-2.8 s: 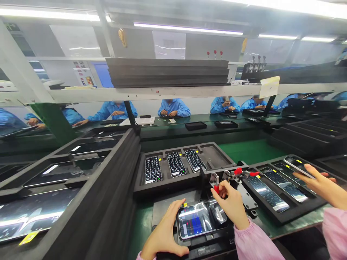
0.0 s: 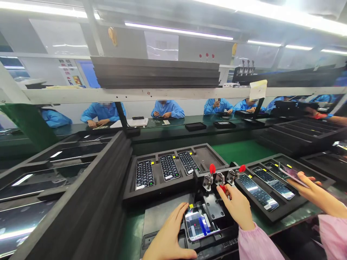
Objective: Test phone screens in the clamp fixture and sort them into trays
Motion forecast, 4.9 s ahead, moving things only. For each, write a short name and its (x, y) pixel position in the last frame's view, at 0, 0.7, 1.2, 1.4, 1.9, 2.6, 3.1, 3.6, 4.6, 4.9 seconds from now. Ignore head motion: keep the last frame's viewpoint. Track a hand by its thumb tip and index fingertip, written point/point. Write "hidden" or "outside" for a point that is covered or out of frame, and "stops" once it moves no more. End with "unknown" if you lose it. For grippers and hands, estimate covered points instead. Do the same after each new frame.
smartphone with yellow tag: (200, 221) (200, 221) (200, 221) (200, 220) (212, 219) (214, 218) (214, 218) (214, 218) hidden hidden
black sliding phone holder: (206, 239) (206, 239) (206, 240) (206, 239) (223, 234) (223, 233) (222, 233) (221, 232) hidden hidden
red-handled toggle clamp: (223, 188) (223, 188) (223, 188) (223, 188) (231, 175) stops
red-handled toggle clamp: (242, 169) (242, 169) (242, 169) (242, 169) (251, 171) (237, 185) stops
left hand: (193, 259)/(187, 206) (193, 258)/(187, 206) (193, 259)/(187, 206) (193, 259)/(187, 206) outside/(200, 205) (213, 254)/(203, 208) unknown
right hand: (219, 189)/(225, 197) (220, 191)/(226, 197) (220, 191)/(225, 197) (219, 190)/(226, 198) (243, 171)/(246, 165) (240, 196)/(237, 186) (228, 185)/(236, 195) (229, 185)/(233, 195) stops

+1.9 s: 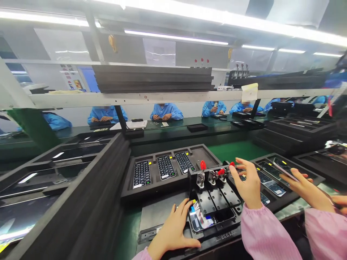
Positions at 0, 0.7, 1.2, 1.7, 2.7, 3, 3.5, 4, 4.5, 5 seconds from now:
smartphone with yellow tag: (205, 214) (207, 214) (207, 214) (206, 214) hidden hidden (207, 215) (176, 224) (158, 231) (159, 230)
black sliding phone holder: (214, 229) (215, 228) (214, 227) (213, 227) hidden hidden (214, 228) (178, 241) (157, 253) (158, 253)
red-handled toggle clamp: (232, 166) (226, 182) (226, 184) (226, 184) (226, 184) (226, 183) (226, 183) (232, 167) stops
right hand: (232, 168)/(235, 163) (230, 192)/(228, 184) (220, 182)/(228, 192) (221, 183)/(225, 192) (221, 183)/(224, 191) (221, 183)/(224, 191) (222, 182)/(227, 193) (213, 227)/(223, 239) (174, 219)/(172, 219) (182, 219)/(171, 206)

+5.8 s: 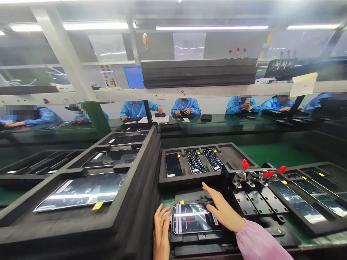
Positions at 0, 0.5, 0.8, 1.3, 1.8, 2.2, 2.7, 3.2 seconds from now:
left hand: (165, 215)/(162, 205) (165, 215)/(162, 205) (166, 215)/(163, 205) (179, 200)/(180, 202) (179, 203)/(183, 206) (183, 200)/(185, 202) (182, 203)/(184, 209) (181, 201)/(184, 204)
right hand: (212, 208)/(204, 185) (217, 214)/(205, 194) (217, 213)/(204, 194) (219, 209)/(212, 186) (220, 208)/(212, 187) (220, 204)/(212, 187) (220, 202)/(213, 187) (218, 213)/(209, 190)

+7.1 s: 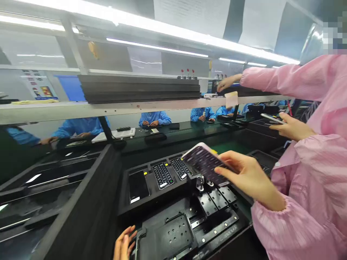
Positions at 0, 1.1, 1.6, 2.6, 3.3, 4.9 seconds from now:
smartphone with yellow tag: (208, 163) (165, 244) (165, 242) (188, 228) stops
black sliding phone holder: (171, 244) (171, 244) (171, 244) (194, 246) (194, 245) (196, 243)
red-handled toggle clamp: (202, 168) (202, 168) (202, 168) (202, 168) (203, 191) (203, 192)
right hand: (216, 169)/(215, 163) (166, 219)/(164, 201) (191, 218)/(179, 224) (201, 172)/(196, 164) (210, 212)/(206, 193) (232, 225)/(232, 223)

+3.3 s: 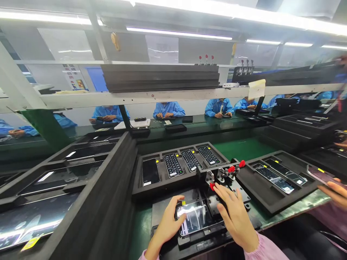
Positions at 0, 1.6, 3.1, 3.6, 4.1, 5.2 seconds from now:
left hand: (183, 214)/(184, 199) (180, 211)/(180, 197) (179, 209)/(180, 198) (179, 210)/(180, 198) (179, 210)/(180, 197) (183, 237)/(178, 201)
right hand: (218, 208)/(215, 189) (241, 225)/(241, 223) unknown

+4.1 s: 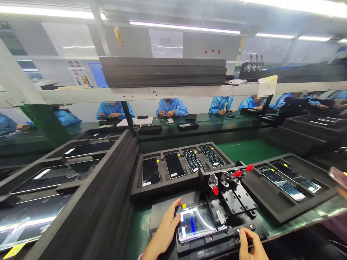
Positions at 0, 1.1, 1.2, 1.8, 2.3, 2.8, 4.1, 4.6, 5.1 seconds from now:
smartphone with yellow tag: (197, 222) (196, 222) (197, 222) (198, 222) (205, 220) stops
black sliding phone holder: (202, 241) (202, 242) (202, 243) (204, 242) (212, 237) stops
red-handled toggle clamp: (215, 191) (216, 190) (217, 191) (218, 167) stops
red-handled toggle clamp: (237, 173) (237, 173) (237, 173) (238, 174) (239, 183) (229, 187) stops
left hand: (179, 213)/(181, 200) (183, 244)/(178, 204) (183, 258)/(178, 205) outside/(187, 208) (201, 258)/(196, 205) (199, 256)/(195, 205) stops

